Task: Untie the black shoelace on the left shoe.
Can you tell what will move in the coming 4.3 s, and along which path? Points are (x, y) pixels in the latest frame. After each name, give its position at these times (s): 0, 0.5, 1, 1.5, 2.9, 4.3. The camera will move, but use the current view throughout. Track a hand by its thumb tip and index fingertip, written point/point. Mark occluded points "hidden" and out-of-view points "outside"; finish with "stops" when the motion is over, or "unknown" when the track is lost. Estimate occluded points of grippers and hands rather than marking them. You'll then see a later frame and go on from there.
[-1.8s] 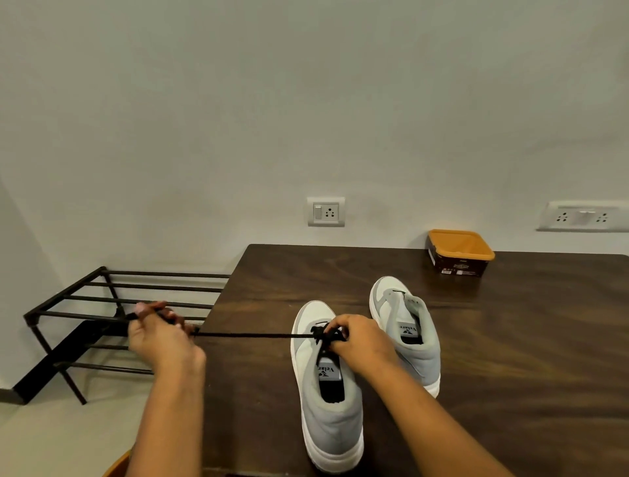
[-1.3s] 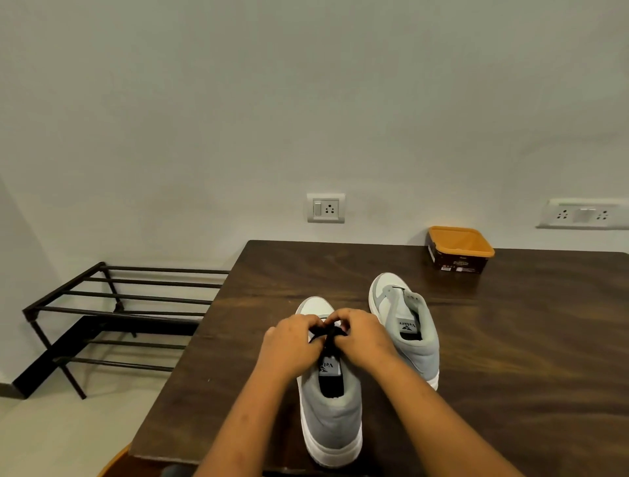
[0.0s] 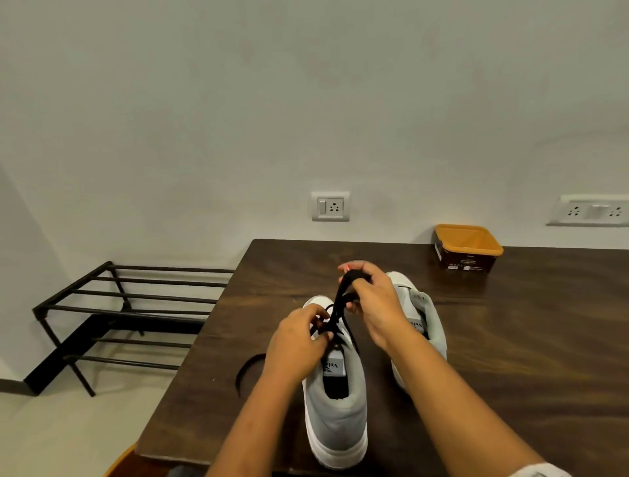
grey and white sneaker: (334, 386) (335, 384) (333, 380) (319, 389) (312, 395) (326, 392)
black shoelace: (337, 310) (325, 323) (298, 328) (322, 329) (331, 343) (327, 337)
left hand: (331, 331)/(332, 317) (315, 311)/(326, 321) (248, 310)/(259, 306) (322, 338)/(327, 318) (322, 366)/(299, 361) (322, 345)/(327, 345)
right hand: (349, 276)/(338, 270) (329, 331)/(321, 314) (334, 319)/(332, 315) (317, 316)/(314, 330) (340, 319)/(334, 314) (336, 345)/(327, 341)

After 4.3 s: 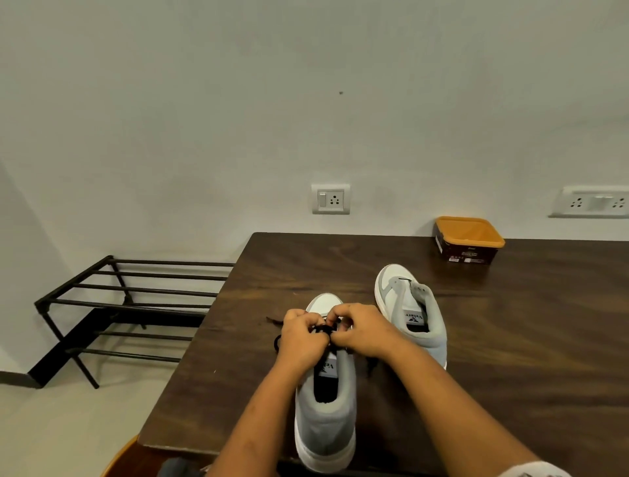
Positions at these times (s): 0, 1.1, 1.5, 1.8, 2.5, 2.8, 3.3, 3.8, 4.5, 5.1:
grey and white sneaker: (326, 384) (341, 381) (340, 379) (337, 376) (337, 377) (337, 376) (338, 377) (338, 376) (339, 380) (333, 376)
black shoelace: (327, 329) (331, 323) (328, 338) (333, 320) (321, 327) (350, 314) (326, 324) (353, 310) (339, 327) (334, 332)
left hand: (322, 337)/(327, 337) (320, 340)/(322, 336) (319, 342)/(320, 338) (313, 339)/(317, 335) (316, 339)/(319, 335) (315, 336)/(319, 332) (316, 337)/(320, 333) (314, 337)/(318, 333) (342, 325)/(345, 318) (332, 310)/(330, 318)
right hand: (336, 337)/(327, 333) (325, 332)/(320, 327) (323, 322)/(321, 321) (352, 298)/(350, 306) (322, 318)/(323, 317) (403, 277)/(403, 275) (326, 326)/(328, 327) (385, 264)/(381, 264) (339, 338)/(332, 313) (341, 333)/(337, 328)

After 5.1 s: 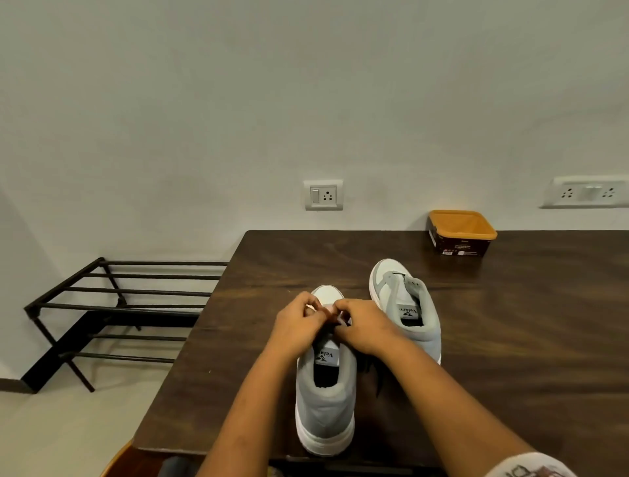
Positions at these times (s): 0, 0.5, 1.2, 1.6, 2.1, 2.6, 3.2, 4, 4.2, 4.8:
black shoelace: (327, 329) (328, 321) (329, 315) (307, 321) (328, 315) (316, 323) (275, 315) (329, 320) (333, 320) (330, 313)
left hand: (324, 306)/(323, 314) (337, 326)/(330, 326) (331, 318)/(337, 324) (265, 281)/(266, 281) (315, 295)/(325, 300) (313, 300)/(311, 294) (215, 266)/(224, 271) (319, 316)/(324, 304) (327, 312)/(329, 302) (319, 311)/(327, 310)
right hand: (335, 329)/(330, 324) (334, 332)/(332, 327) (334, 346)/(327, 319) (331, 348)/(323, 320) (331, 347)/(325, 317) (331, 346)/(325, 319) (334, 345)/(327, 319) (335, 323)/(334, 312) (336, 329)/(337, 314) (337, 323)/(338, 315)

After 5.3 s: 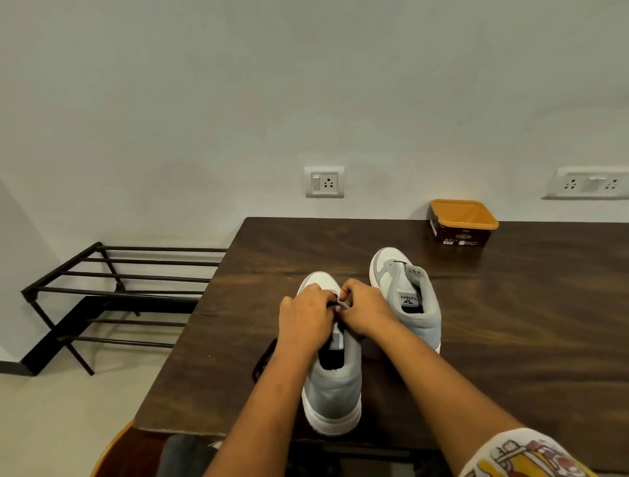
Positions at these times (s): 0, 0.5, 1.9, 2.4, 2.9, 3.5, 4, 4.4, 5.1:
black shoelace: (333, 307) (316, 306) (336, 310) (289, 309) (319, 307) (326, 301) (319, 304) (339, 296) (340, 291)
left hand: (337, 297)/(337, 293) (299, 269)/(298, 282) (334, 300)/(332, 297) (224, 261)/(230, 265) (322, 323)/(312, 311) (303, 307)/(307, 309) (312, 306)/(314, 308) (307, 305)/(311, 307) (307, 303)/(310, 307)
right hand: (337, 305)/(341, 299) (340, 307)/(342, 307) (339, 308)/(337, 304) (339, 304)/(337, 298) (326, 307)/(320, 297) (360, 294)/(354, 285) (321, 301)/(322, 295) (402, 263)/(393, 255) (384, 243)/(375, 244)

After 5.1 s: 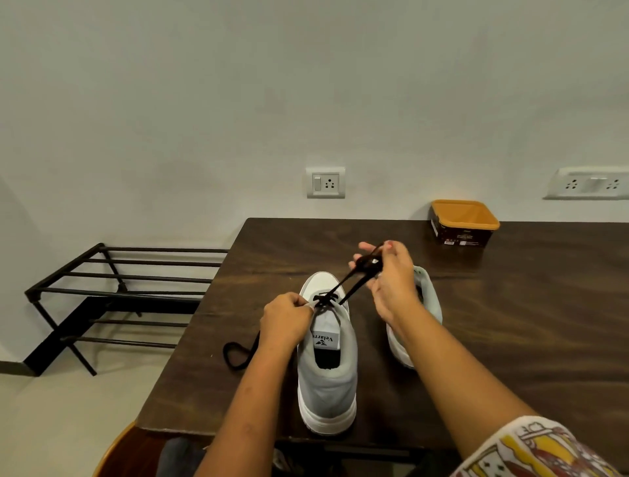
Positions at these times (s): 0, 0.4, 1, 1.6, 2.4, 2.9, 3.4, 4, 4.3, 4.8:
grey and white sneaker: (326, 355) (328, 355) (328, 355) (330, 357) (335, 354) (342, 356) (331, 354) (332, 355) (335, 355) (331, 352)
black shoelace: (341, 291) (346, 303) (352, 305) (331, 304) (321, 300) (268, 341) (328, 294) (335, 303) (337, 305) (287, 302)
left hand: (308, 303)/(312, 307) (310, 301)/(314, 300) (310, 301)/(324, 287) (329, 302)/(329, 293) (316, 293)/(322, 298) (333, 301)/(333, 292) (308, 271)/(320, 272) (334, 303)/(331, 297) (337, 292)/(334, 291) (217, 278)/(215, 275)
right hand: (385, 244)/(376, 245) (354, 261)/(357, 258) (393, 242)/(386, 246) (330, 302)/(331, 289) (345, 303)/(327, 292) (341, 300)/(336, 293) stops

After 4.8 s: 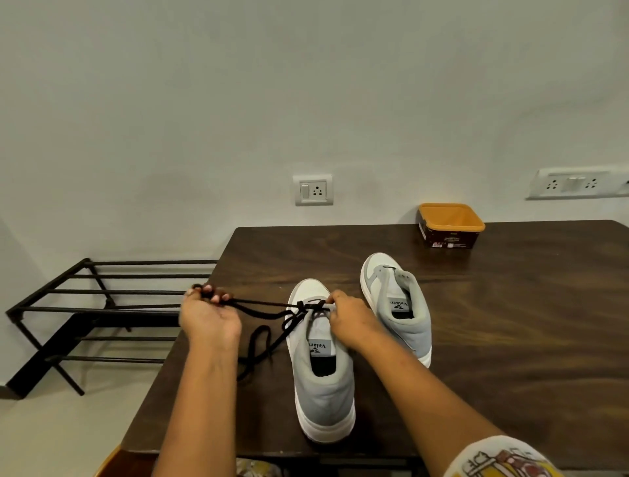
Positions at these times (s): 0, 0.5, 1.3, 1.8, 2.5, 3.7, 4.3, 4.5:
black shoelace: (275, 313) (260, 333) (318, 304) (319, 302) (337, 302) (310, 306) (341, 301) (324, 306)
left hand: (203, 291)/(200, 289) (150, 279)/(155, 274) (303, 312)/(304, 310) (301, 309)/(301, 309) (302, 305)/(302, 312) (299, 307)/(301, 310) (317, 305)/(323, 295) (315, 299)/(316, 296)
right hand: (332, 308)/(328, 301) (332, 306)/(328, 301) (321, 302)/(322, 305) (336, 298)/(315, 285) (379, 260)/(369, 258) (313, 289)/(313, 298) (354, 299)/(358, 290) (323, 303)/(325, 286)

